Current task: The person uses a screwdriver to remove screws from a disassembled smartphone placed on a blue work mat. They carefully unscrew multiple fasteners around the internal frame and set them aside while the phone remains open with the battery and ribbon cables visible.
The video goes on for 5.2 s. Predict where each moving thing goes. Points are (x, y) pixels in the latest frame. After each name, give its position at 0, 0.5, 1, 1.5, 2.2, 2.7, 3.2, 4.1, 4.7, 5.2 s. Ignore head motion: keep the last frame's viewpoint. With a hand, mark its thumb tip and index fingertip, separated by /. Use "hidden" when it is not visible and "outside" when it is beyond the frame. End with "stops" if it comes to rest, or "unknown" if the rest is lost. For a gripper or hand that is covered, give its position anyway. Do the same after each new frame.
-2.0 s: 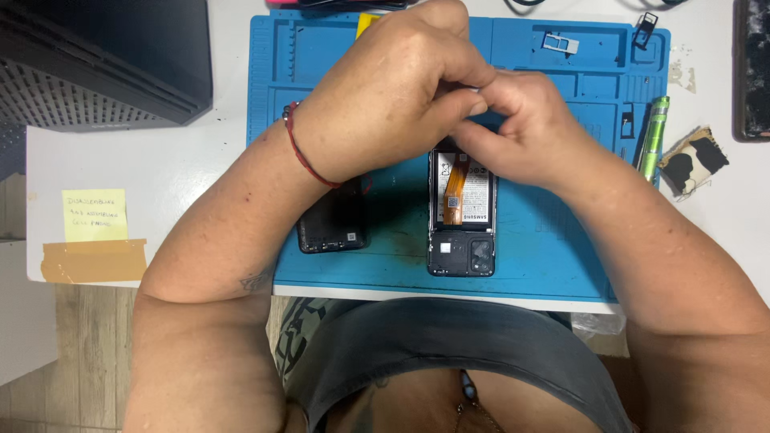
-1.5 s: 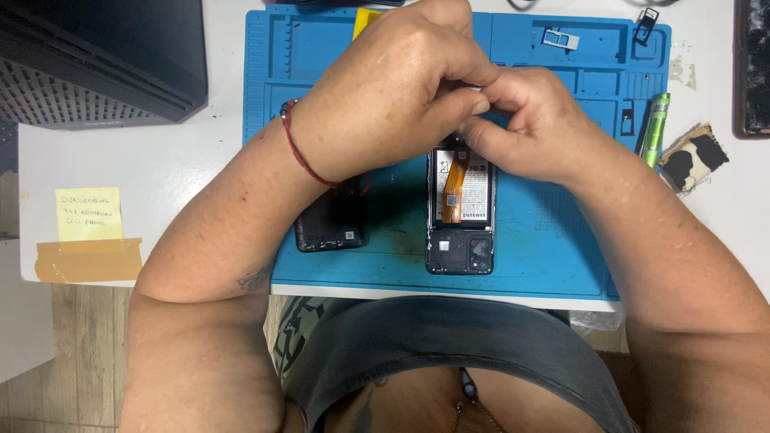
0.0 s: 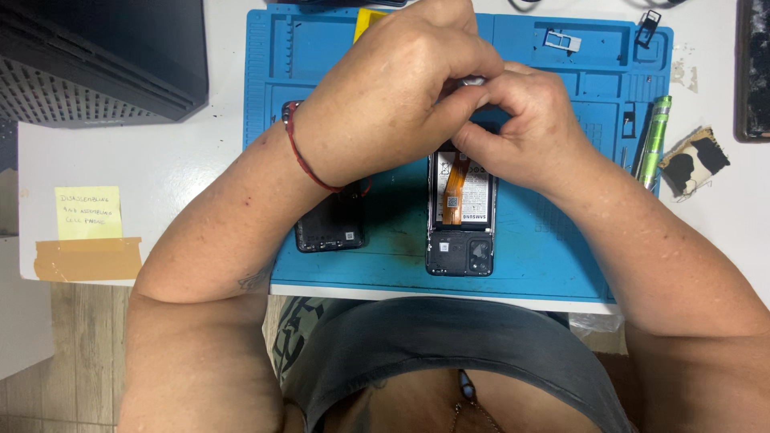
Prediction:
silver precision screwdriver: (469, 89) (470, 89) (469, 90) (470, 90) (470, 90) (472, 91) (471, 91) (511, 59) (468, 109) (462, 114)
left hand: (485, 87)/(492, 90) (483, 88)/(490, 93) (486, 88)/(489, 95) (486, 90)/(491, 93) (485, 90)/(497, 89) (486, 89)/(499, 87) (482, 91)/(496, 88) (458, 100)/(456, 106) (452, 90)/(456, 93) (440, 82)/(451, 80)
right hand: (458, 120)/(456, 107) (455, 120)/(461, 109) (454, 120)/(458, 110) (459, 120)/(459, 110) (457, 120)/(462, 111) (454, 118)/(463, 114) (458, 119)/(464, 113) (485, 78)/(488, 54) (442, 131)/(445, 109) (438, 133)/(443, 113)

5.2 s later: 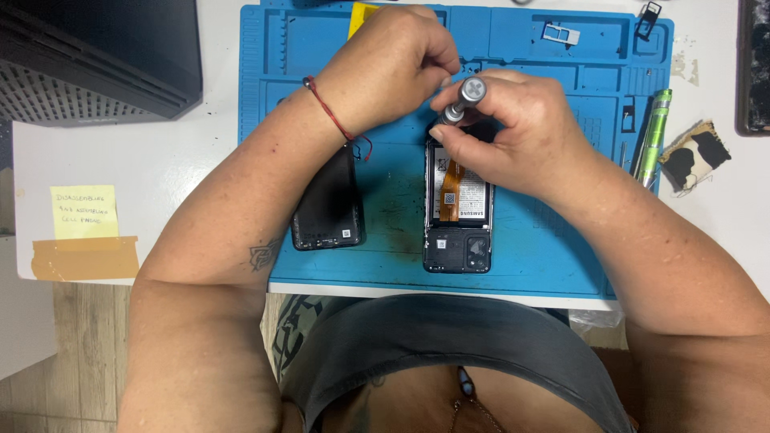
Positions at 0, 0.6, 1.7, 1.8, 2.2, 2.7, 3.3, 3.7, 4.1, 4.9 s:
silver precision screwdriver: (460, 108) (464, 113) (461, 100) (463, 102) (458, 93) (460, 96) (456, 88) (464, 89) (489, 71) (554, 30)
left hand: (438, 76)/(449, 74) (466, 125)/(472, 109) (469, 114)/(469, 100) (467, 118)/(470, 97) (465, 104)/(460, 86) (465, 110)/(455, 93) (470, 101)/(455, 88) (472, 100)/(464, 89) (475, 97)/(497, 40) (454, 90)/(456, 90)
right hand: (435, 128)/(440, 107) (452, 139)/(448, 127) (428, 161)/(455, 78) (438, 127)/(456, 61) (435, 133)/(477, 12) (439, 159)/outside (457, 122)/(473, 35) (449, 119)/(466, 119) (461, 102)/(478, 87) (517, 53)/(531, 29)

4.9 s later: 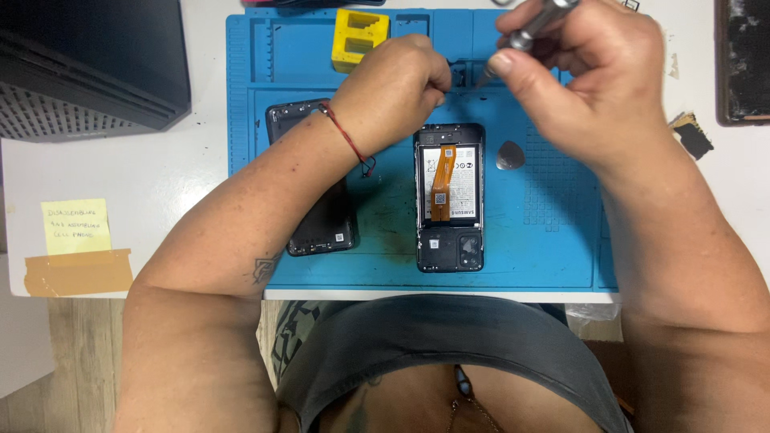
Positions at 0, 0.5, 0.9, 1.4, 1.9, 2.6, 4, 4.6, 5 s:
silver precision screwdriver: (529, 32) (530, 79) (517, 70) (518, 81) (528, 77) (523, 93) (516, 101) (522, 99) (522, 80)
left hand: (439, 94)/(440, 93) (426, 103)/(439, 112) (433, 116)/(442, 122) (434, 115)/(442, 122) (445, 127)/(459, 110) (437, 105)/(444, 108) (440, 108)/(444, 111) (442, 108)/(445, 110) (459, 114)/(464, 100)
right hand: (495, 56)/(508, 32) (495, 102)/(505, 82) (482, 110)/(493, 90) (478, 112)/(492, 89) (486, 106)/(501, 83) (480, 120)/(491, 101) (471, 126)/(482, 110) (474, 125)/(489, 106) (482, 103)/(496, 78)

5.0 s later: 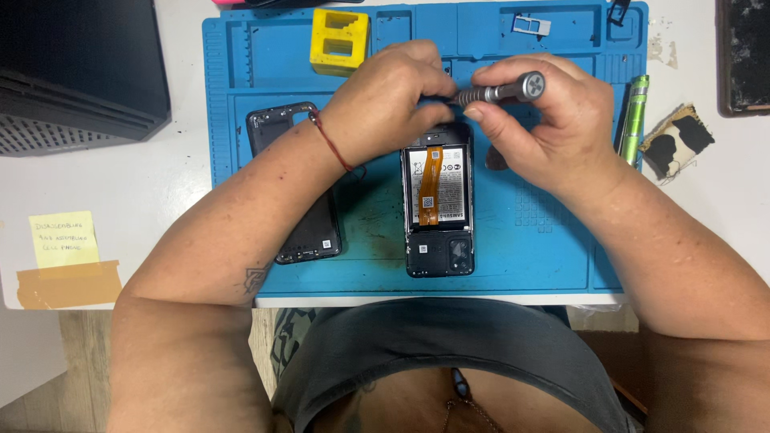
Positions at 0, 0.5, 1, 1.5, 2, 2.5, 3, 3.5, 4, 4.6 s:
silver precision screwdriver: (493, 93) (517, 119) (523, 113) (504, 96) stops
thin metal pry pick: (496, 159) (496, 159) (496, 159) (493, 157) (467, 153) (438, 150) (432, 149) (432, 148) (432, 147) (470, 114)
left hand: (449, 116)/(453, 101) (424, 97)/(428, 102) (405, 109)/(410, 118) (398, 154)/(412, 116) (400, 164)/(415, 128) (402, 167)/(416, 135) (401, 169)/(417, 135) (393, 154)/(415, 137) (395, 157)/(417, 133) (406, 157)/(418, 133)
right hand: (470, 106)/(483, 79) (494, 133)/(491, 97) (507, 127)/(512, 79) (506, 169)/(500, 149) (486, 143)/(491, 138) (442, 155)/(439, 146) (455, 149)/(438, 145) (455, 146)/(437, 141) (450, 166)/(436, 147) (480, 117)/(469, 107)

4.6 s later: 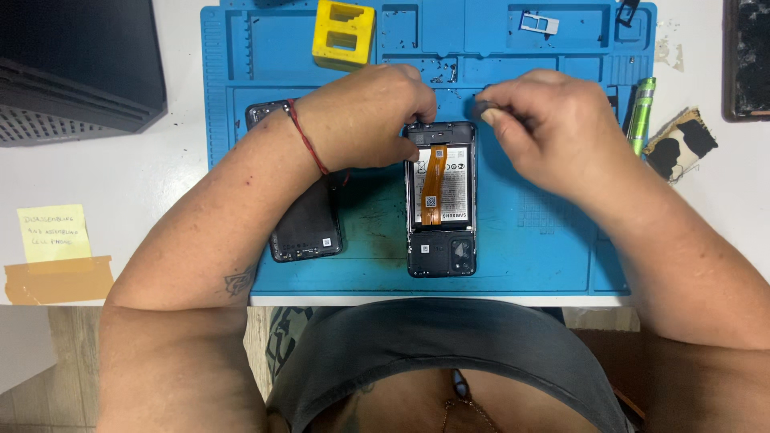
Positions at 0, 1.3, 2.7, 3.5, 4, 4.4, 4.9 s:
silver precision screwdriver: (531, 98) (531, 98) (531, 98) (529, 96) (475, 107) (462, 116) (459, 131)
thin metal pry pick: (480, 109) hidden (457, 150) (518, 158) stops
left hand: (410, 151)/(424, 127) (412, 155)/(432, 125) (411, 157)/(431, 127) (412, 161)/(427, 128) (407, 151)/(425, 130) (409, 153)/(424, 130) (476, 119)/(477, 102)
right hand: (489, 113)/(479, 102) (461, 138)/(449, 134) (475, 172)/(469, 155) (537, 106)/(538, 80) (468, 119)/(473, 93) (456, 127)/(458, 106) (450, 133)/(461, 126)

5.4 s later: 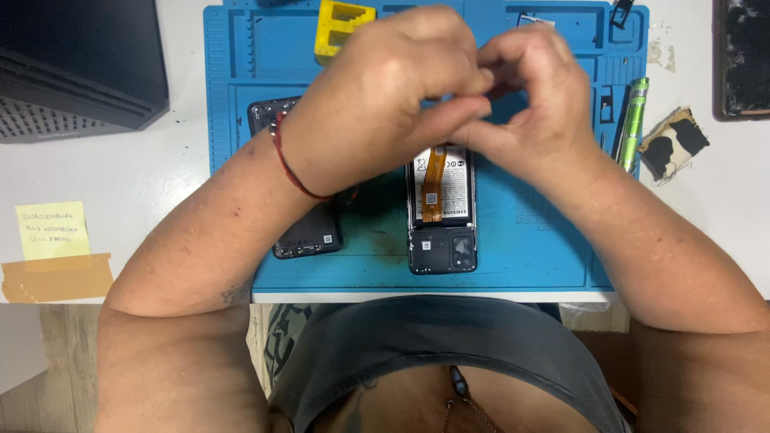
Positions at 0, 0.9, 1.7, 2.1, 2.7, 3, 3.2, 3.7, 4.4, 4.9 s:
silver precision screwdriver: hidden hidden hidden (464, 107) (469, 102) hidden hidden hidden hidden (501, 67)
left hand: (493, 105)/(481, 94) (502, 91)/(480, 87) (499, 93)/(494, 94) (500, 110)/(498, 99) (477, 106)/(507, 103) (478, 100)/(502, 103) (478, 102)/(511, 112) (486, 96)/(514, 98) (487, 97)/(515, 99) (447, 97)/(464, 60)
right hand: (440, 114)/(485, 67) (485, 80)/(527, 15) (464, 111)/(458, 97) (462, 117)/(467, 104) (467, 128)/(462, 112) (459, 124)/(456, 114) (456, 126)/(456, 90) (452, 116)/(478, 103) (459, 121)/(468, 124) (471, 84)/(485, 52)

